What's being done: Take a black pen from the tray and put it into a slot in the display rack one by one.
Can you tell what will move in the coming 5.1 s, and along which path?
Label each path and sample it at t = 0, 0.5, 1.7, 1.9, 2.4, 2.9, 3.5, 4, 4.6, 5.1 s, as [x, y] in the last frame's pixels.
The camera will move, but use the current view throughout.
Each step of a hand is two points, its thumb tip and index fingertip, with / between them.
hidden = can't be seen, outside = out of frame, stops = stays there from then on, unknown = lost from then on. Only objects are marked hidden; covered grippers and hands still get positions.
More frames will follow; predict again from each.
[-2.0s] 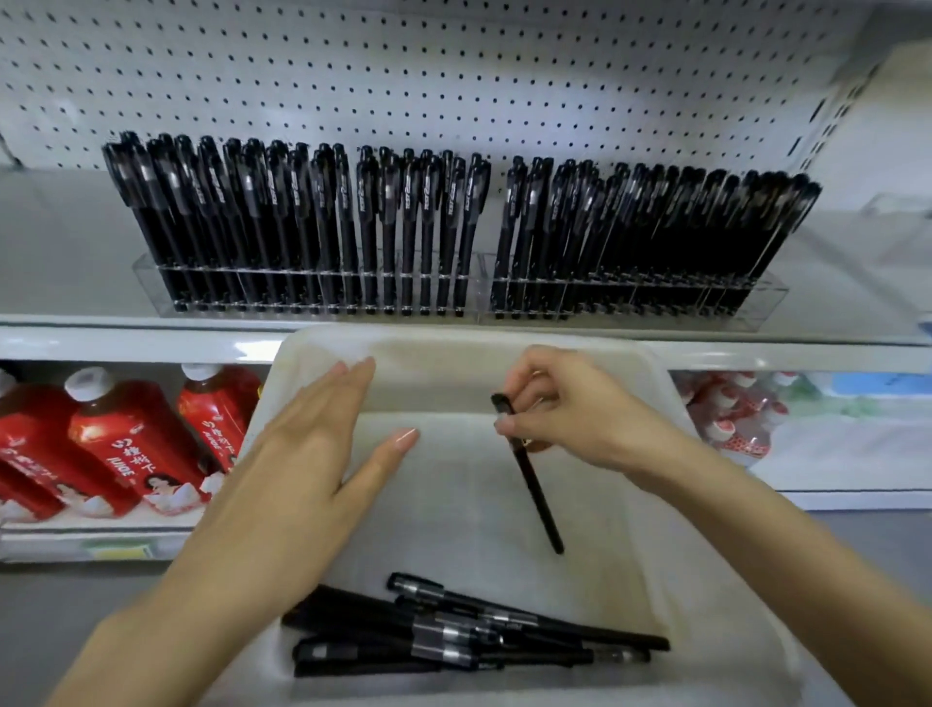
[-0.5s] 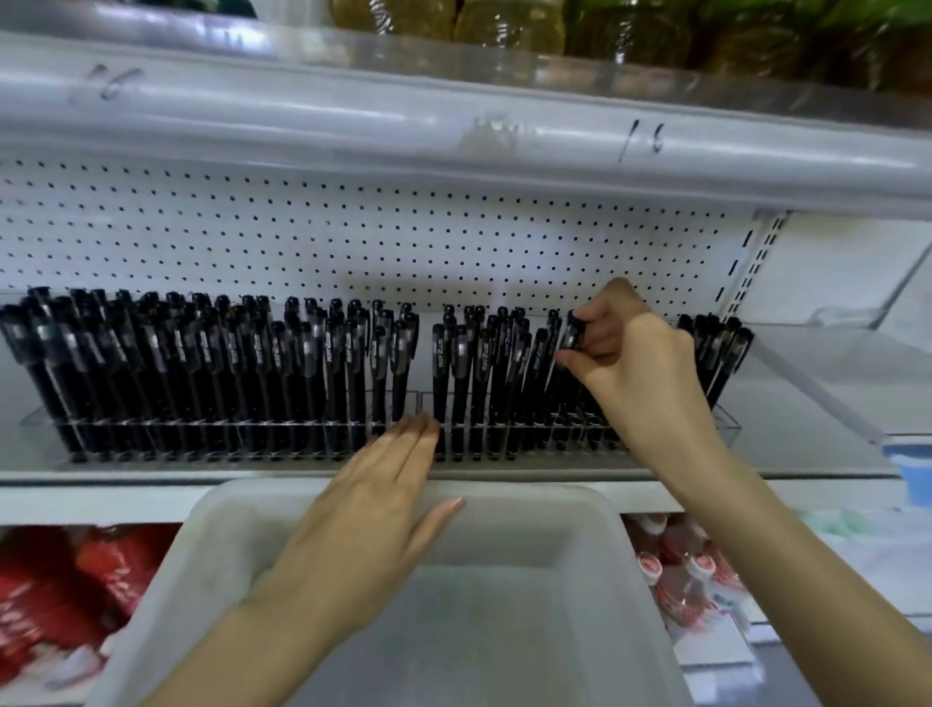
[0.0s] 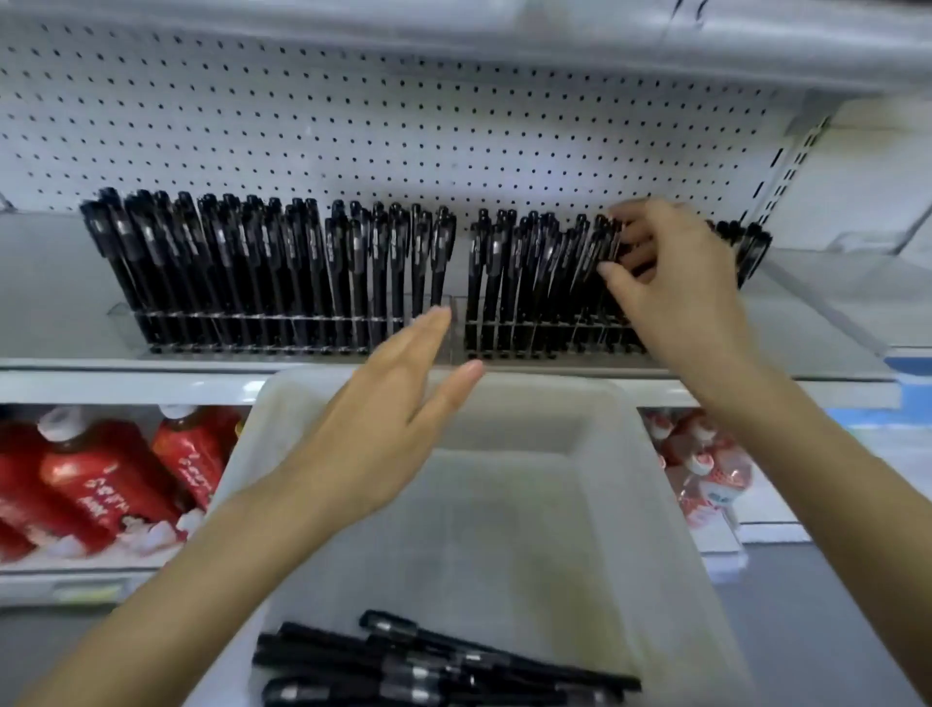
black capped pen: [499, 652] [480, 685] [439, 567] [496, 478] [670, 259] [607, 280] [601, 278] [595, 287] hidden hidden
black capped pen: hidden hidden [402, 613] [402, 613] [402, 613] [402, 613] [402, 613] [402, 613] [402, 613] [404, 592]
left hand: [481, 366]/[455, 284] [263, 654]/[276, 519] [248, 541]/[303, 438] [398, 410]/[401, 343] [508, 365]/[463, 313] [505, 370]/[467, 324] [523, 351]/[478, 275] [509, 354]/[469, 278] [338, 449]/[295, 367] [319, 457]/[281, 378]
right hand: [601, 257]/[610, 205] [406, 671]/[422, 637] [402, 556]/[420, 572] [466, 460]/[464, 404] [659, 230]/[734, 178] [595, 270]/[623, 212] [600, 268]/[611, 210] [599, 290]/[613, 217] [437, 532]/[449, 522] [393, 586]/[405, 582]

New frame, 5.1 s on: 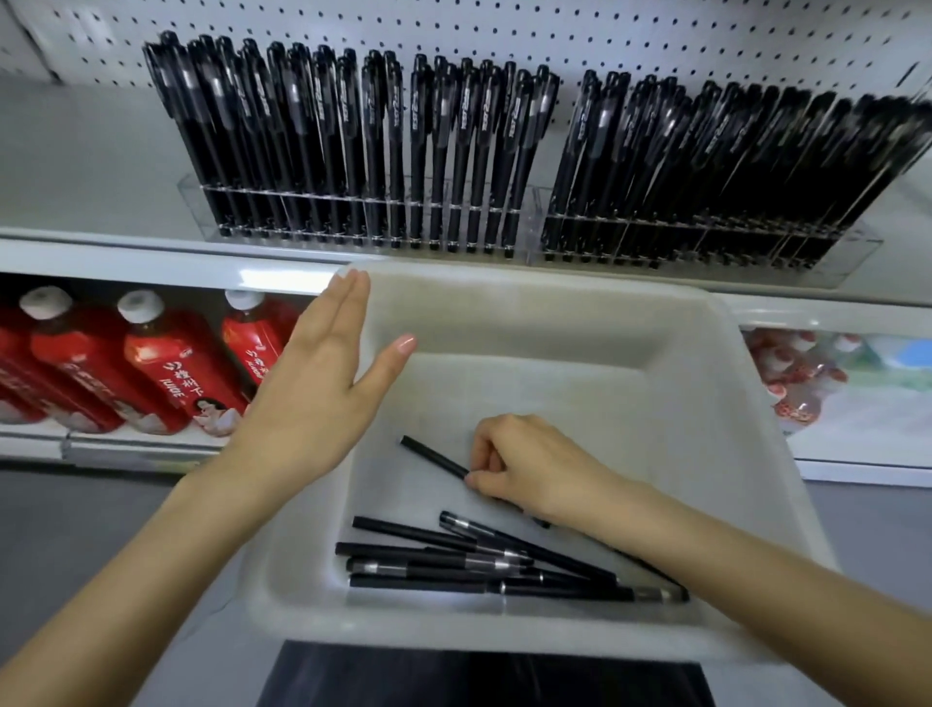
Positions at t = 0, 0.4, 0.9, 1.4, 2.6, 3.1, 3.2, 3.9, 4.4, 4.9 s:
black capped pen: [472, 480] [489, 387] [652, 264] [847, 110] [735, 174] hidden hidden hidden hidden hidden
black capped pen: [619, 554] [619, 554] [619, 554] [619, 554] [619, 554] [619, 554] [623, 534] [787, 255] [843, 148] [773, 167]
left hand: [409, 338]/[362, 259] [438, 341]/[450, 297] [618, 292]/[622, 291] [610, 236]/[596, 194] [617, 251]/[553, 164] [455, 440]/[420, 319] [431, 456]/[397, 337] [592, 258]/[555, 200] [609, 241]/[565, 187] [601, 241]/[570, 189]
right hand: [465, 472]/[477, 470] [470, 377]/[477, 383] [693, 228]/[715, 212] [898, 48]/outside [748, 173]/[769, 75] [568, 460]/[589, 457] [559, 484]/[583, 470] [777, 191]/[847, 132] [859, 93]/outside [785, 156]/[821, 84]

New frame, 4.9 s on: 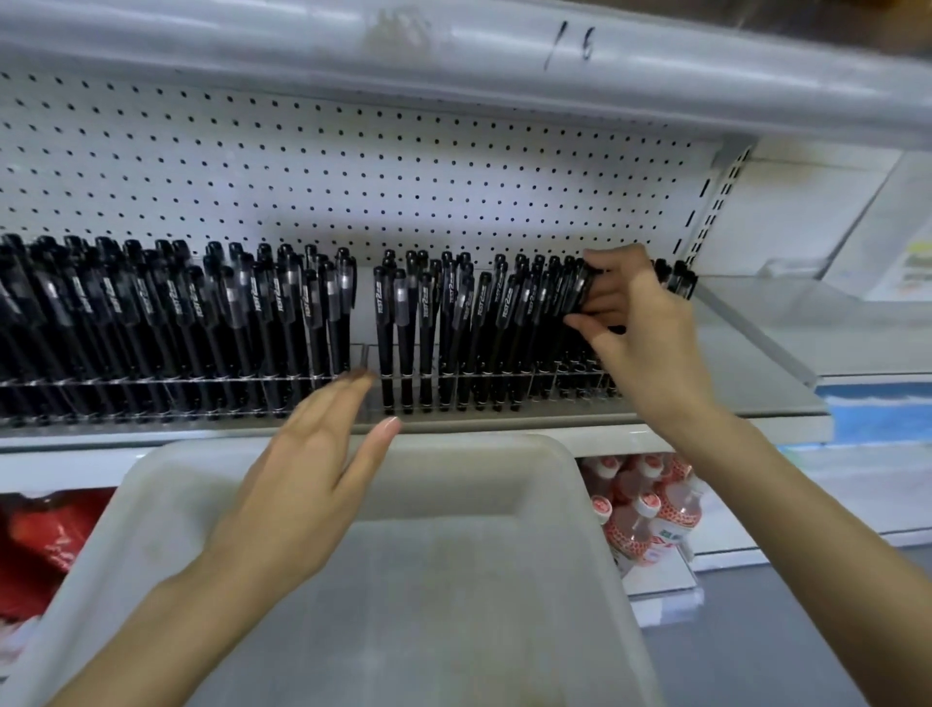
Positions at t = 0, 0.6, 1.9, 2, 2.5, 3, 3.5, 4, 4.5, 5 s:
black capped pen: outside outside outside outside [595, 351] [623, 295] [586, 324] [579, 337] hidden hidden
left hand: [394, 424]/[381, 358] [277, 519]/[275, 424] outside/[128, 562] [142, 673]/[192, 528] [415, 418]/[381, 345] [420, 422]/[377, 355] [430, 419]/[388, 353] [420, 424]/[386, 349] outside/[271, 548] outside/[95, 700]
right hand: [574, 314]/[585, 259] [524, 339]/[542, 294] outside [307, 699]/[299, 688] [631, 297]/[657, 248] [634, 257]/[671, 233] [585, 312]/[607, 263] [573, 332]/[596, 264] [397, 610]/[420, 575] outside

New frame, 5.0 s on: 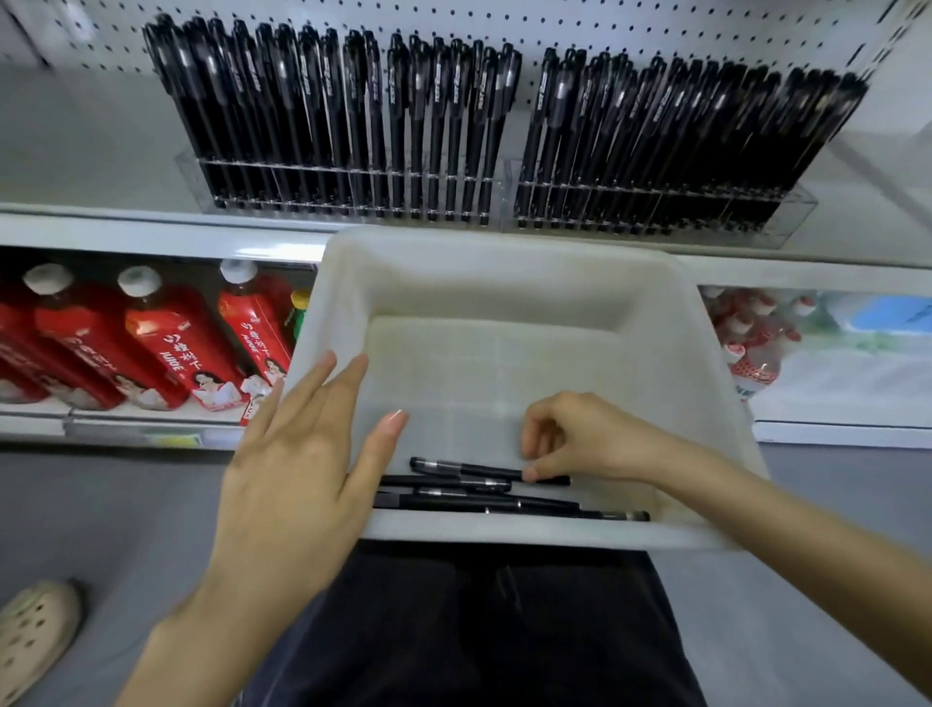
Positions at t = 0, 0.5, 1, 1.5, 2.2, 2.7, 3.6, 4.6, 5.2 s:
black capped pen: [489, 472] [498, 404] [476, 399] [702, 201] [815, 93] [738, 144] hidden hidden hidden
black capped pen: [430, 483] [430, 483] [430, 483] [430, 483] [430, 483] [430, 483] [430, 483] [581, 287] [858, 98]
left hand: [394, 406]/[365, 352] [389, 343]/[361, 278] [397, 347]/[374, 284] [657, 224]/[610, 162] [704, 238]/[664, 213] [697, 244]/[660, 211] [428, 405]/[398, 340] [556, 202]/[518, 177] [731, 210]/[706, 154]
right hand: [519, 477]/[526, 458] [511, 391]/[516, 385] [439, 400]/[447, 384] [711, 163]/[745, 96] [836, 60]/[895, 6] [748, 123]/[758, 79] [494, 453]/[496, 446] [608, 263]/[608, 248] [898, 47]/outside

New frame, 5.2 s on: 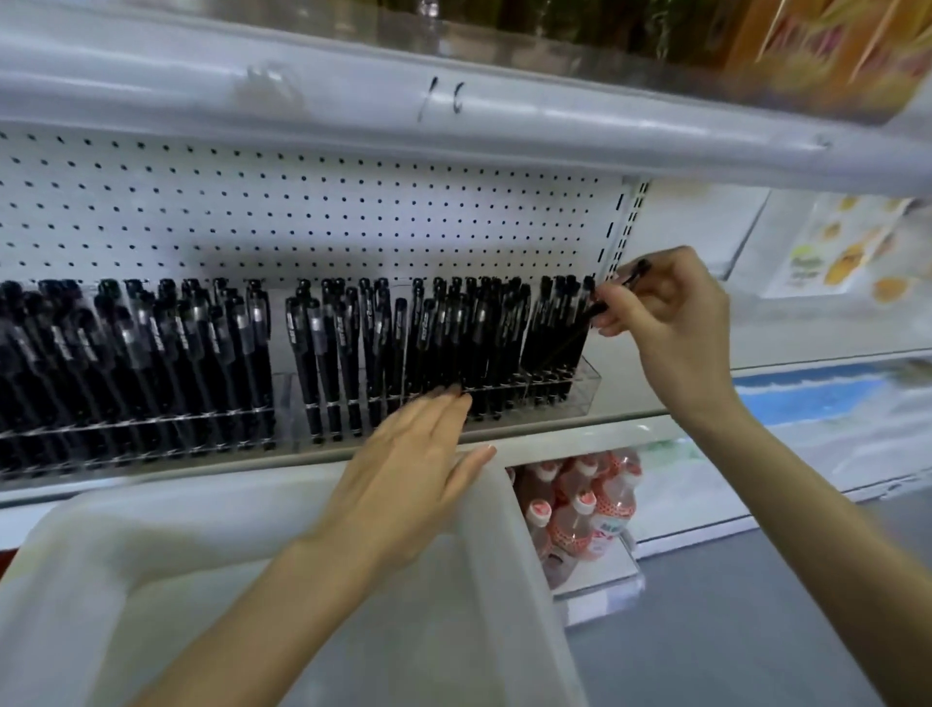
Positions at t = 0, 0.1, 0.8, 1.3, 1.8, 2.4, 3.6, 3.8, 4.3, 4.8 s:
black capped pen: [585, 321] [578, 319] [547, 331] [529, 349] hidden hidden hidden hidden hidden hidden
black capped pen: hidden hidden hidden hidden hidden hidden outside [401, 605] [587, 365] [577, 327]
left hand: [504, 437]/[479, 367] [501, 447]/[481, 370] [493, 440]/[469, 392] [490, 442]/[470, 392] [481, 449]/[465, 371] outside [168, 599]/[219, 496] [338, 515]/[339, 435] [510, 450]/[479, 399] [507, 448]/[474, 405]
right hand: [601, 281]/[630, 273] [588, 284]/[616, 276] [544, 301]/[577, 266] [525, 335]/[548, 299] [529, 340]/[548, 287] outside [303, 635]/[289, 562] [421, 520]/[399, 429] [604, 316]/[629, 281] [597, 305]/[609, 271]

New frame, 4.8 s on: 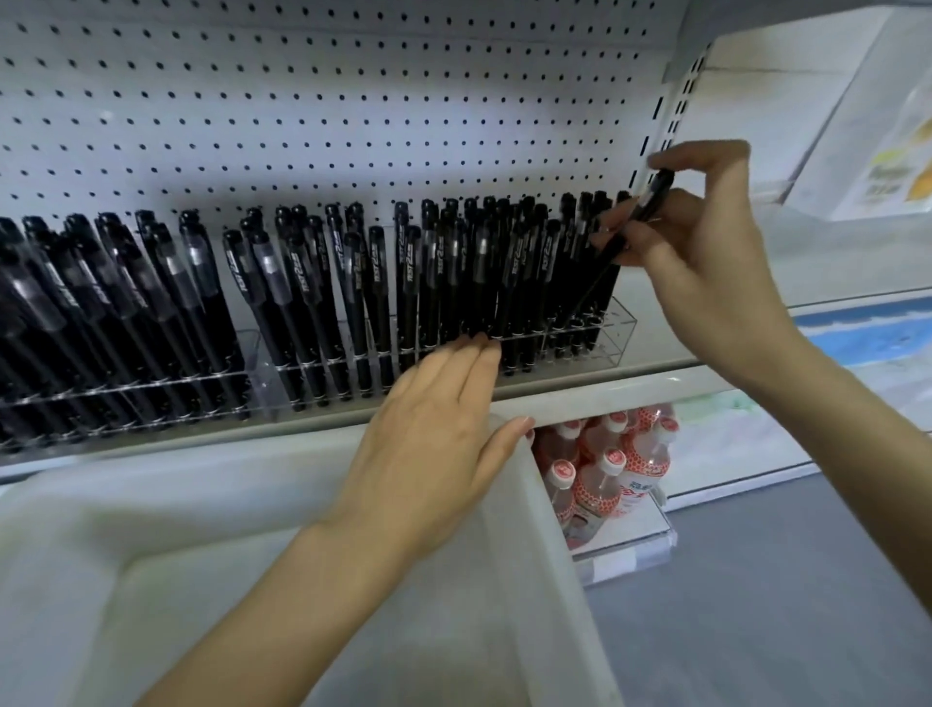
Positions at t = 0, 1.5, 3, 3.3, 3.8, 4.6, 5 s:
black capped pen: outside outside outside outside [461, 481] [661, 244] [621, 263]
left hand: [521, 412]/[481, 360] outside outside outside [413, 531]/[414, 528] [498, 418]/[466, 372] [500, 417]/[461, 371]
right hand: [636, 224]/[657, 170] outside outside outside [494, 432]/[487, 404] [665, 217]/[747, 152] [610, 248]/[651, 185]

